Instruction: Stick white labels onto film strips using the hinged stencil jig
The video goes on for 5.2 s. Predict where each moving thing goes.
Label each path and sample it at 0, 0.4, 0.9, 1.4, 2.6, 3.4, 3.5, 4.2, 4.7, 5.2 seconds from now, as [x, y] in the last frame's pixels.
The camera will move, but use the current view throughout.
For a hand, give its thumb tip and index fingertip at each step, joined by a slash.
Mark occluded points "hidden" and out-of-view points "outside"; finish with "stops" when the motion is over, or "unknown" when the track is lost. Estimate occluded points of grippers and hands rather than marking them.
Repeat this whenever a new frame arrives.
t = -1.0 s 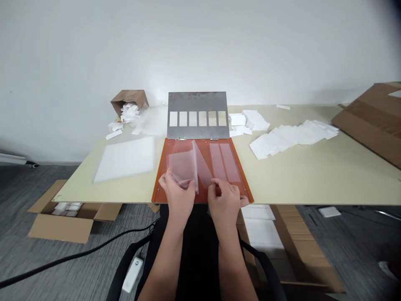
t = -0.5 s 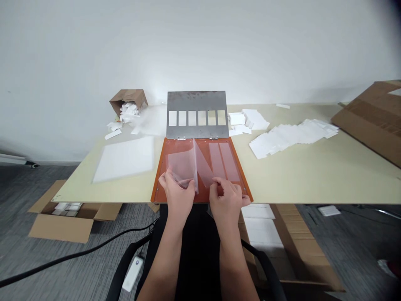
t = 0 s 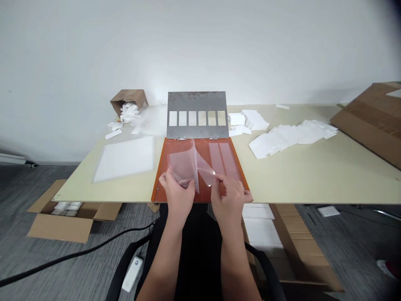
clear plastic backing sheet: [182, 165] [182, 165] [182, 164] [181, 165] [172, 165] [173, 165] [175, 164] [175, 162] [167, 158] [161, 157]
left hand: [191, 181]/[174, 166] [190, 181]/[172, 166] [190, 180]/[171, 166] [187, 179]/[169, 165] [178, 178]/[160, 165] [179, 178]/[167, 168] [181, 180]/[169, 169] [181, 182]/[170, 169] [181, 185]/[170, 170] [180, 185]/[170, 169]
right hand: [219, 181]/[214, 178] [221, 180]/[215, 177] [223, 182]/[218, 178] [223, 184]/[219, 181] [209, 182]/[207, 178] [187, 187]/[190, 179] [183, 189]/[188, 182] [190, 190]/[187, 188] [188, 192]/[185, 186] [185, 193]/[183, 189]

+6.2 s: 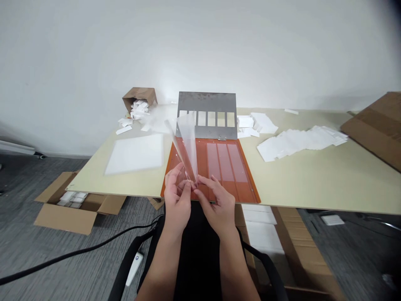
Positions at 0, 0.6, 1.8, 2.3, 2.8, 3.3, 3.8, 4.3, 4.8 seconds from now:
clear plastic backing sheet: [180, 150] [147, 146] [163, 159] [164, 160] [162, 158] [164, 157] [173, 156] [169, 165] [172, 161]
translucent film strip: hidden hidden hidden hidden hidden hidden [183, 156] [176, 163] [184, 167]
left hand: [192, 180]/[183, 164] [164, 185]/[153, 165] [169, 180]/[163, 165] [168, 181]/[163, 165] [167, 180]/[162, 164] [167, 181]/[162, 164] [169, 181]/[176, 174] [181, 187]/[166, 164] [184, 187]/[166, 160]
right hand: [199, 190]/[196, 179] [179, 188]/[173, 179] [181, 186]/[177, 175] [183, 185]/[179, 175] [182, 186]/[180, 175] [180, 187]/[180, 177] [182, 185]/[177, 185] [188, 184]/[186, 186] [195, 183]/[192, 185]

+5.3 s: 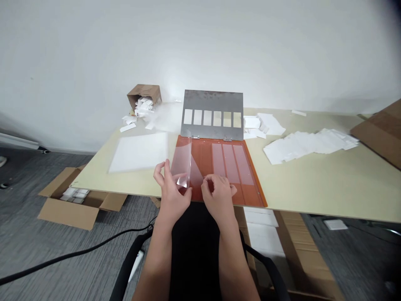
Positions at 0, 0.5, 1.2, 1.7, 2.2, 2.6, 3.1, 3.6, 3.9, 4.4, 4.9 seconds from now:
clear plastic backing sheet: [179, 161] [180, 161] [184, 159] [185, 159] [186, 160] [183, 159] [181, 159] [179, 160] [177, 158] [174, 159] [171, 150]
translucent film strip: [195, 169] [198, 167] [203, 165] [205, 164] [206, 164] [208, 166] [209, 166] [207, 162] stops
translucent film strip: hidden hidden hidden hidden hidden hidden hidden [189, 162] [186, 161] [184, 161] [183, 154]
left hand: [189, 186]/[170, 158] [189, 177]/[165, 159] [191, 172]/[168, 158] [192, 172]/[170, 157] [193, 172]/[171, 157] [193, 171]/[170, 156] [190, 171]/[165, 156] [186, 171]/[160, 155] [178, 167]/[169, 159] [179, 171]/[168, 159] [186, 177]/[177, 173]
right hand: [206, 183]/[203, 184] [210, 184]/[207, 184] [214, 185]/[211, 185] [215, 185]/[212, 187] [216, 187]/[213, 187] [216, 188]/[213, 189] [215, 187]/[209, 182] [210, 183]/[207, 176] [208, 182]/[207, 175] [182, 186]/[189, 177] [183, 187]/[186, 181]

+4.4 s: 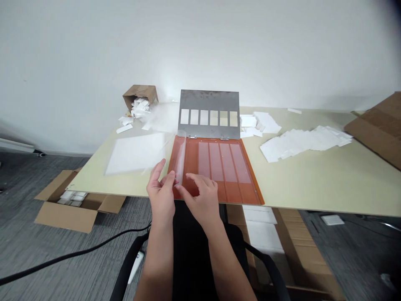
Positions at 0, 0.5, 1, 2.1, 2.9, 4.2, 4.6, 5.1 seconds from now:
clear plastic backing sheet: [171, 159] [168, 150] [154, 151] [163, 144] [163, 155] [157, 157] [156, 161] [154, 166]
translucent film strip: [180, 161] [179, 154] [171, 155] [179, 151] [178, 154] [182, 159] [184, 164] [185, 170]
translucent film strip: hidden hidden hidden hidden hidden [171, 166] [171, 173] [170, 179]
left hand: [176, 171]/[165, 160] [183, 177]/[174, 173] [184, 180]/[173, 180] [176, 178]/[169, 167] [169, 175]/[161, 160] [168, 177]/[149, 160] [168, 179]/[148, 162] [157, 176]/[150, 162]
right hand: [180, 186]/[186, 177] [180, 187]/[183, 181] [184, 185]/[180, 181] [182, 183]/[182, 185] [184, 175]/[185, 179] [193, 175]/[192, 179] [199, 177]/[198, 181] [200, 180]/[199, 178]

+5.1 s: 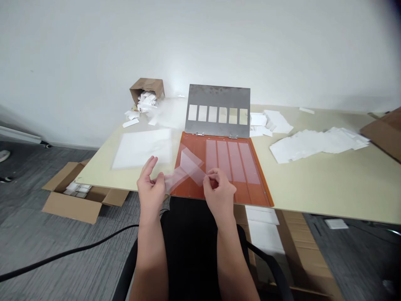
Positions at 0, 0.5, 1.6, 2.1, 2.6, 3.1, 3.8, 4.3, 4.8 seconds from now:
clear plastic backing sheet: [162, 162] [161, 159] [167, 147] [166, 146] [165, 143] [165, 140] [161, 136] [135, 138] [145, 144]
translucent film strip: [193, 167] [191, 165] [193, 158] [193, 160] [194, 160] [195, 159] [199, 162] [199, 159] [198, 157]
translucent film strip: [177, 176] [178, 173] [183, 156] [183, 159] [182, 152] [182, 149] [181, 143] hidden hidden
left hand: [164, 173]/[157, 158] [170, 170]/[153, 152] [171, 159]/[153, 140] [172, 154]/[152, 142] [167, 148]/[148, 135] [169, 142]/[150, 129] [167, 137]/[149, 121] [159, 155]/[130, 133] [165, 165]/[135, 142]
right hand: [208, 178]/[207, 176] [204, 178]/[199, 178] [194, 183]/[193, 179] [196, 183]/[195, 180] [197, 183]/[196, 179] [197, 182]/[197, 180] [199, 183]/[198, 183] [200, 178]/[199, 178] [202, 175]/[199, 175]

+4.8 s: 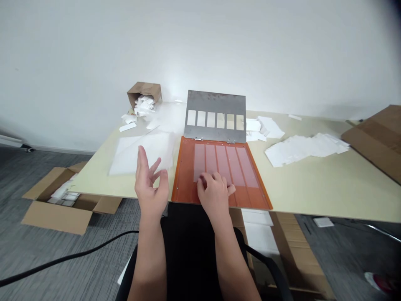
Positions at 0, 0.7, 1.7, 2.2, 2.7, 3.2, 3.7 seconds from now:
clear plastic backing sheet: [149, 150] [163, 147] [159, 141] [154, 155] [146, 177] [123, 204] [101, 154]
translucent film strip: [199, 162] [186, 162] stops
translucent film strip: hidden [187, 149] [177, 154] [177, 165] [187, 168] [183, 156] [182, 163]
left hand: [168, 171]/[139, 148] [168, 173]/[150, 156] [167, 174]/[152, 162] [153, 165]/[139, 154] [141, 182]/[132, 170] [125, 212]/[118, 192] [105, 170]/[70, 155]
right hand: [203, 180]/[200, 179] [173, 181]/[178, 172] [177, 182]/[175, 184] [184, 184]/[182, 185] [201, 159]/[201, 164] [190, 139]/[186, 142] [186, 143]/[187, 144]

